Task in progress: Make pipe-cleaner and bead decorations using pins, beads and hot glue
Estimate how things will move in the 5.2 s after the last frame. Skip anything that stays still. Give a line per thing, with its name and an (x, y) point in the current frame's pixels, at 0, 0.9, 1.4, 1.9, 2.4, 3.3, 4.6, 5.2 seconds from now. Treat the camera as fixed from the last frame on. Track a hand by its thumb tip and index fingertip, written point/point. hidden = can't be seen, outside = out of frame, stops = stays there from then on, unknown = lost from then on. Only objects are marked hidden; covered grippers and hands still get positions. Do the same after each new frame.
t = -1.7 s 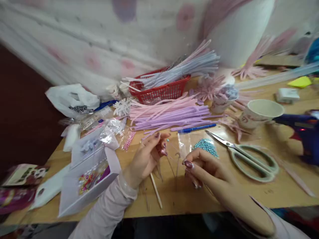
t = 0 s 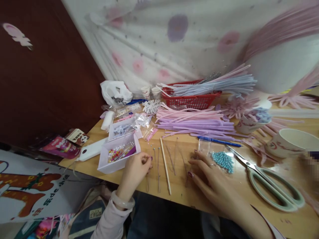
thin wire pin with bead tip: (148, 175) (157, 169) stops
thin wire pin with pink bead: (170, 158) (182, 154) (177, 146) (166, 153) (163, 150) (199, 168) hidden hidden
left hand: (151, 158)/(151, 160) (186, 159)/(186, 164) (177, 156)/(174, 158) (164, 154)/(164, 159) (161, 149)/(161, 153) (185, 161)/(186, 161) (127, 117)/(127, 120) (140, 110)/(137, 113)
right hand: (193, 172)/(189, 165) (209, 162)/(204, 159) (210, 162)/(207, 161) (202, 164)/(203, 163) (211, 162)/(211, 164) (199, 167)/(196, 177) unknown

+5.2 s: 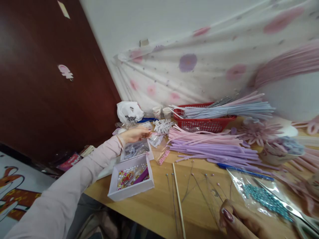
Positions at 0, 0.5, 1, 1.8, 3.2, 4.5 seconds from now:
small clear bag of pink beads: (162, 153) (168, 156) (183, 163) (185, 172) (179, 157) (179, 165)
thin wire pin with pink bead: hidden (243, 214) (204, 149) hidden (195, 135) (197, 140)
left hand: (153, 132)/(150, 134) (172, 140)/(171, 143) (195, 152)/(191, 157) (197, 166)/(193, 169) (172, 147)/(174, 149) (178, 160)/(183, 162)

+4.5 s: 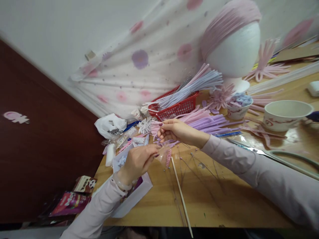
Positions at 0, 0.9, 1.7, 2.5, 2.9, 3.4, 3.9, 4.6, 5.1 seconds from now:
blue hot glue gun: (314, 117) (314, 117) (314, 117) (314, 117) (314, 117) (314, 117) (314, 117) outside (273, 176)
small clear bag of pink beads: (165, 156) (169, 159) (164, 154) (158, 153) (155, 153) stops
thin wire pin with pink bead: (167, 129) (164, 130) (165, 129) (164, 127) (180, 164) (199, 177) (204, 172) (200, 176) (190, 168)
left hand: (155, 155)/(160, 154) (156, 152)/(161, 152) (153, 146)/(158, 145) (154, 145)/(156, 140) (190, 166)/(194, 164) (202, 179)/(202, 177) (205, 174)/(205, 174) (201, 180)/(198, 178) (184, 171)/(186, 173)
right hand: (158, 128)/(163, 130) (157, 130)/(162, 133) (155, 127)/(162, 131) (160, 125)/(161, 130) (167, 153)/(167, 158) (195, 172)/(189, 167) (213, 168)/(216, 170) outside (286, 178)/(284, 190)

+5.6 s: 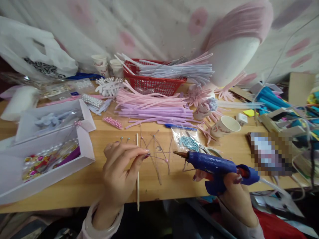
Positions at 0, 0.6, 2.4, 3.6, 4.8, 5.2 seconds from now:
blue hot glue gun: (217, 169) hidden (215, 174) (219, 174) (300, 166) (259, 149)
thin wire pin with pink bead: (157, 156) (159, 160) (158, 164) (158, 164) (155, 161) (129, 166)
left hand: (143, 152)/(146, 153) (145, 155)/(148, 155) (144, 154)/(150, 155) (144, 154)/(149, 155) (142, 158)/(146, 159) (130, 171)/(128, 168)

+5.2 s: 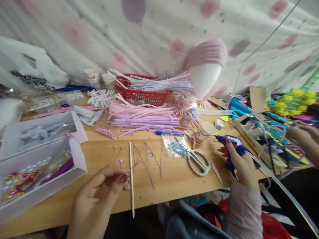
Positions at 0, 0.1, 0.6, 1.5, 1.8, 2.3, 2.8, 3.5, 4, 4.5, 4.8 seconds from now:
clear bag of blue beads: (176, 147) (176, 147) (176, 147) (176, 147) (176, 147) (176, 147) (173, 149) (169, 152) (166, 153) stops
thin wire pin with pink bead: (125, 171) (122, 171) (155, 171) (182, 182) (183, 175) (196, 176) (200, 157) (195, 155) (192, 157) stops
left hand: (125, 175)/(123, 173) (125, 176)/(123, 175) (158, 167)/(154, 169) (186, 180)/(183, 179) (187, 174)/(183, 170) (193, 179)/(186, 177) unknown

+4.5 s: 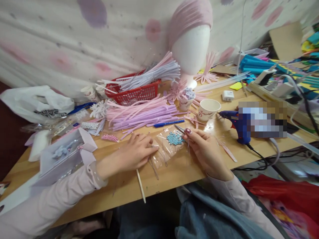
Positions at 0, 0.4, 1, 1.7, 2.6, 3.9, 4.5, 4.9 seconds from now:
clear bag of blue beads: (168, 143) (169, 143) (172, 140) (172, 139) (172, 137) (172, 139) stops
left hand: (149, 154)/(157, 151) (148, 160)/(154, 158) (160, 171)/(165, 146) (172, 159)/(168, 148) (170, 164)/(172, 141) (170, 150)/(171, 145) (171, 160)/(175, 142) (166, 159)/(170, 144)

